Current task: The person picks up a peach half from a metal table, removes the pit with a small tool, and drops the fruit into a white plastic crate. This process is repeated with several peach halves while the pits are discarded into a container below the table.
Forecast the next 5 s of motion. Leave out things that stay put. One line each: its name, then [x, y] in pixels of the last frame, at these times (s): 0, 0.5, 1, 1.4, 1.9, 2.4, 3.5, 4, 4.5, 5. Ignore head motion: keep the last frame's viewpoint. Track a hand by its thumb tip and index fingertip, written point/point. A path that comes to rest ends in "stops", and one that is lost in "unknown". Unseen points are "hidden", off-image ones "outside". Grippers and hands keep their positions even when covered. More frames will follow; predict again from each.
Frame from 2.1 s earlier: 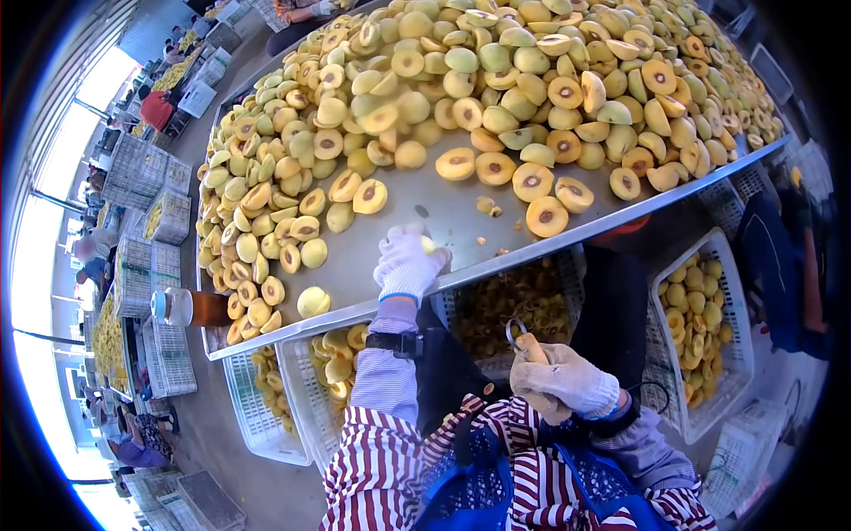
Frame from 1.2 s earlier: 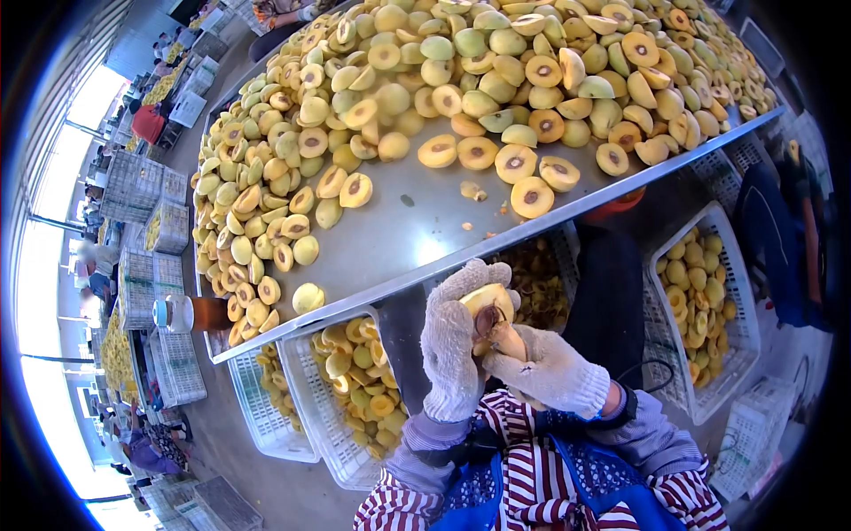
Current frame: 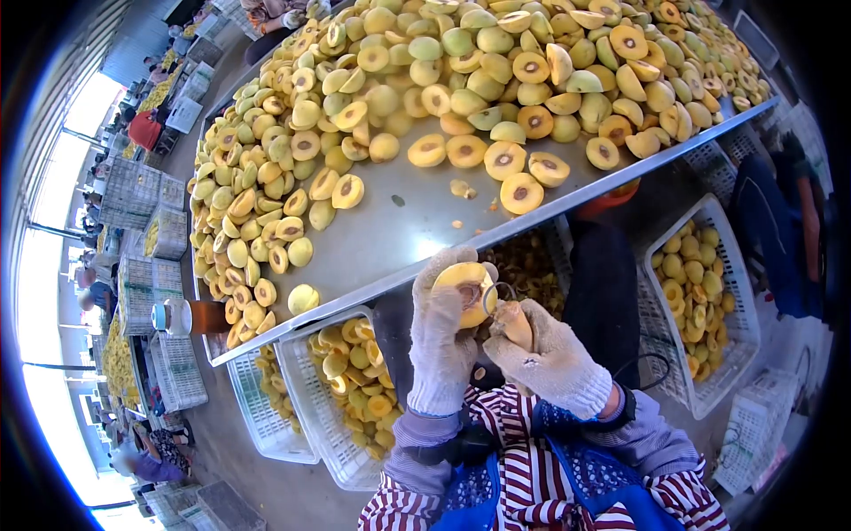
pitting tool with wooden handle and metal loop: [511, 319] [498, 330] [523, 335] [539, 335] [537, 357] [531, 380] [464, 225] [470, 244] stops
yellow peach half: [463, 293] [471, 308] [508, 325] [509, 313] [529, 322] [542, 334] hidden hidden hidden hidden
left hand: [445, 287]/[451, 257] [429, 313]/[448, 264] [510, 333]/[509, 284] [538, 296]/[540, 269] [556, 319]/[566, 291] [511, 285]/[559, 279] [323, 336]/[318, 333] [369, 388]/[359, 380] [352, 347]/[346, 341] [396, 416]/[393, 411]
right hand: [485, 345]/[493, 324] [477, 356]/[484, 333] [501, 362]/[506, 377] [513, 361]/[527, 386] [539, 367]/[557, 393] [544, 396]/[546, 411] [454, 228]/[467, 242] [456, 222]/[469, 238] stops

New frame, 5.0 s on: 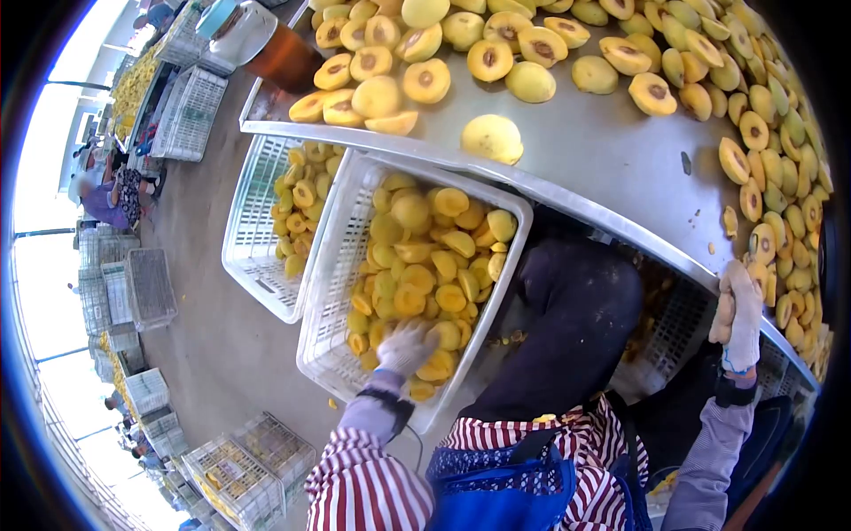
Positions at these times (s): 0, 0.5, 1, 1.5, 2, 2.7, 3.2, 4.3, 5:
left hand: [439, 343]/[433, 330] [455, 232]/[447, 209] [391, 347]/[378, 332] [338, 267]/[320, 252] [303, 282]/[300, 276] [299, 271]/[294, 269] [339, 247]/[323, 244] [350, 255]/[333, 258] [359, 389]/[339, 388]

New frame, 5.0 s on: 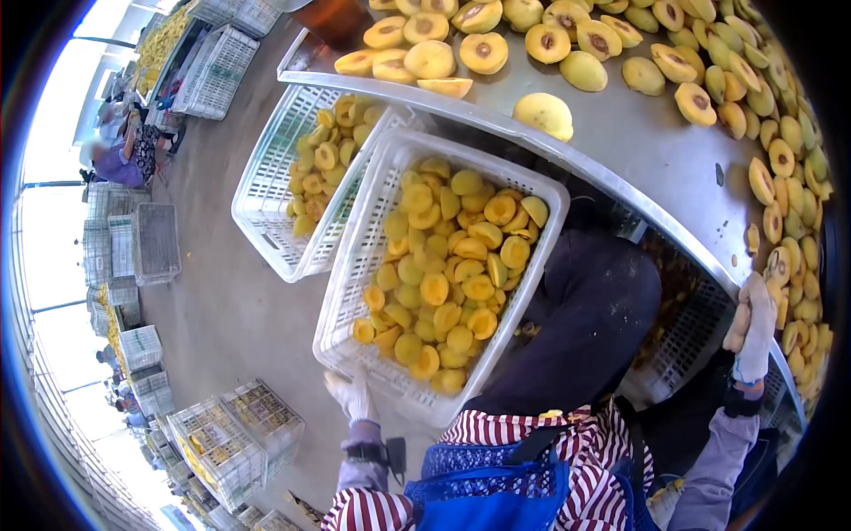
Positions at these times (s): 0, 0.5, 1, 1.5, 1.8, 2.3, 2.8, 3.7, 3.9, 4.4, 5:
pitting tool with wooden handle and metal loop: [743, 305] [743, 307] [743, 306] [743, 311] [743, 311] [743, 311] [741, 309] [742, 308] [746, 305] [763, 292] [759, 292]
white plastic crate of pitted peaches: [440, 272] [437, 275] [456, 264] stops
left hand: [364, 363]/[343, 359] [375, 372]/[375, 372] [374, 329]/[345, 315] [422, 307]/[414, 304] [435, 312]/[432, 300] [520, 238]/[516, 235] [520, 244]/[519, 246] [509, 261]/[508, 256] [515, 245]/[512, 243] [581, 234]/[577, 213] [680, 103]/[662, 70]

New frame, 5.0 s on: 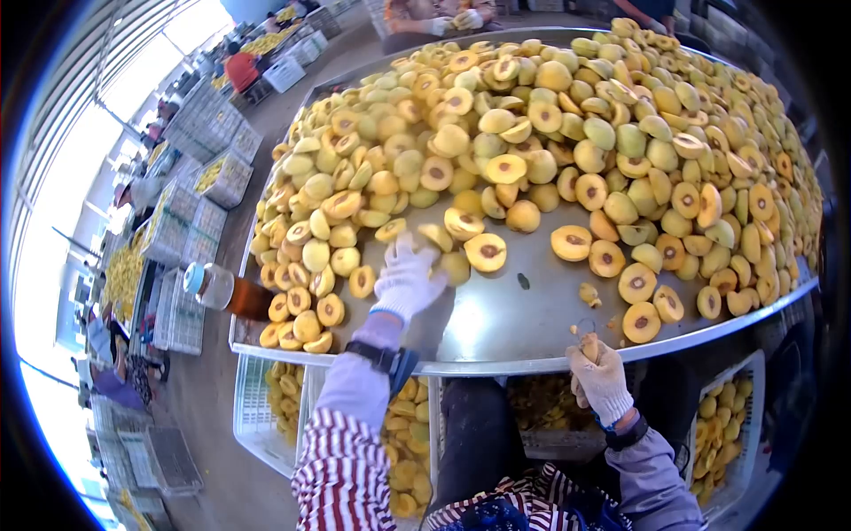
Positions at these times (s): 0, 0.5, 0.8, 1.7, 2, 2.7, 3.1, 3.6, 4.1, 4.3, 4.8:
pitting tool with wooden handle and metal loop: [588, 346] [584, 345] [584, 350] [691, 385] [691, 386] [683, 380] [683, 384] [696, 408] [651, 455] [630, 479] [608, 480]
yellow peach half: hidden hidden hidden hidden hidden [604, 242] [630, 283] [665, 452] [597, 454] [599, 452] [604, 475]
yellow peach half: [485, 251] [524, 280] hidden hidden hidden hidden hidden hidden hidden hidden hidden
left hand: [445, 273]/[431, 251] [514, 258]/[506, 218] [624, 281]/[622, 257] [671, 344]/[680, 316] [628, 340]/[634, 311] [593, 252]/[597, 227] [629, 312]/[622, 265] [664, 464]/[671, 414] [608, 465]/[613, 408] [593, 461]/[605, 404] [586, 484]/[606, 422]
right hand: [569, 349]/[572, 359] [571, 352]/[568, 363] [575, 360]/[568, 367] [683, 393]/[672, 403] [679, 393]/[670, 402] [669, 391]/[660, 398] [669, 396]/[661, 402] [684, 420]/[665, 419] [635, 480]/[638, 451] [613, 504]/[619, 475] [588, 504]/[602, 475]

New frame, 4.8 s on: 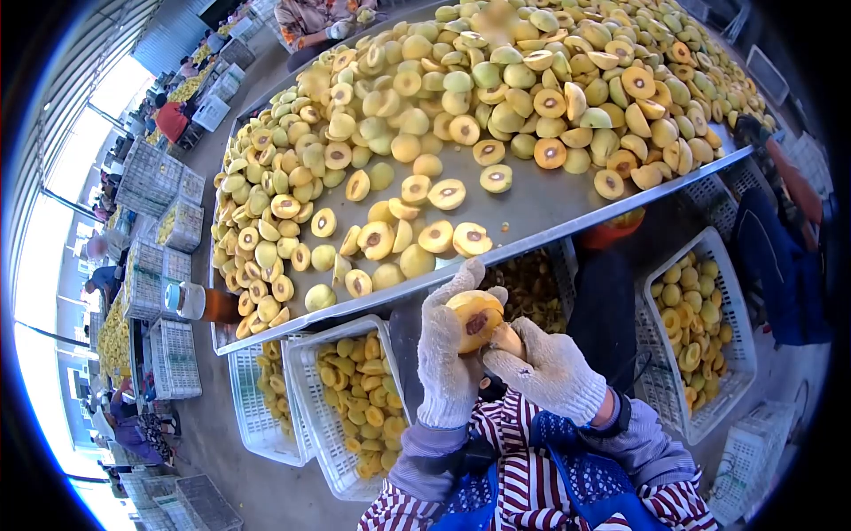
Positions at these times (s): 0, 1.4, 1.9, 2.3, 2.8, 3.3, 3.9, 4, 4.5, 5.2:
pitting tool with wooden handle and metal loop: [505, 340] [536, 352] [537, 369] [535, 368] [537, 367] [521, 359] [502, 332] [499, 332] [517, 300] [548, 281]
yellow peach half: [473, 320] [513, 314] [530, 322] [534, 314] [557, 331] [529, 338] hidden hidden hidden hidden
yellow peach half: [472, 239] [472, 239] [472, 239] [472, 239] [472, 239] [472, 239] [472, 239] [472, 239] [480, 234] [509, 293]
left hand: [433, 315]/[466, 277] [537, 304]/[531, 279] [558, 318]/[554, 288] [559, 307]/[555, 284] [549, 326]/[562, 298] [494, 299]/[546, 303] [383, 315]/[372, 304] [431, 280]/[420, 264] [483, 240]/[468, 218] [527, 288]/[514, 267]
right hand: [486, 363]/[504, 340] [522, 356]/[539, 400] [542, 348]/[558, 404] [544, 342]/[560, 399] [541, 351]/[555, 398] [530, 359]/[531, 410] [507, 345]/[516, 383] [498, 346]/[511, 381] [511, 313]/[511, 340] [525, 294]/[538, 278]

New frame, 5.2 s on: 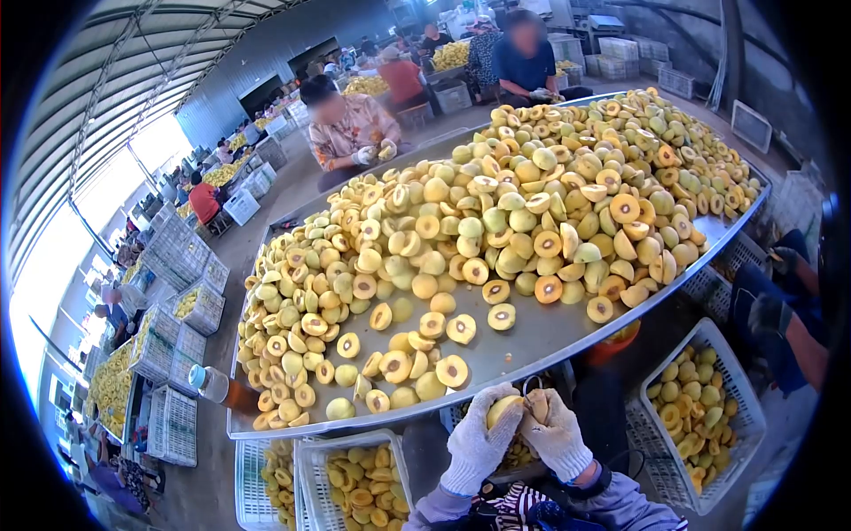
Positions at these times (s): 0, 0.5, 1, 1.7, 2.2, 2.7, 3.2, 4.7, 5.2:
pitting tool with wooden handle and metal loop: [536, 401] [536, 414] [525, 428] [542, 415] [543, 420] [538, 426] [537, 425] [505, 455] [521, 447]
yellow peach half: [503, 412] [506, 414] [495, 422] [508, 432] [513, 436] [510, 437] [511, 442] [489, 438] [511, 427]
left hand: [516, 407]/[508, 392] [492, 402]/[498, 388] [474, 411]/[484, 391] [519, 424]/[507, 407] [529, 428]/[507, 411] [526, 431]/[506, 414] [520, 435]/[504, 418] [469, 435]/[475, 411] [500, 421]/[502, 401]
right hand: [517, 412]/[528, 399] [511, 431]/[522, 419] [507, 441]/[522, 423] [519, 434]/[537, 413] [520, 434]/[536, 417] [516, 439]/[530, 419] [513, 441]/[521, 426] [488, 470]/[502, 458] [506, 461]/[505, 469]

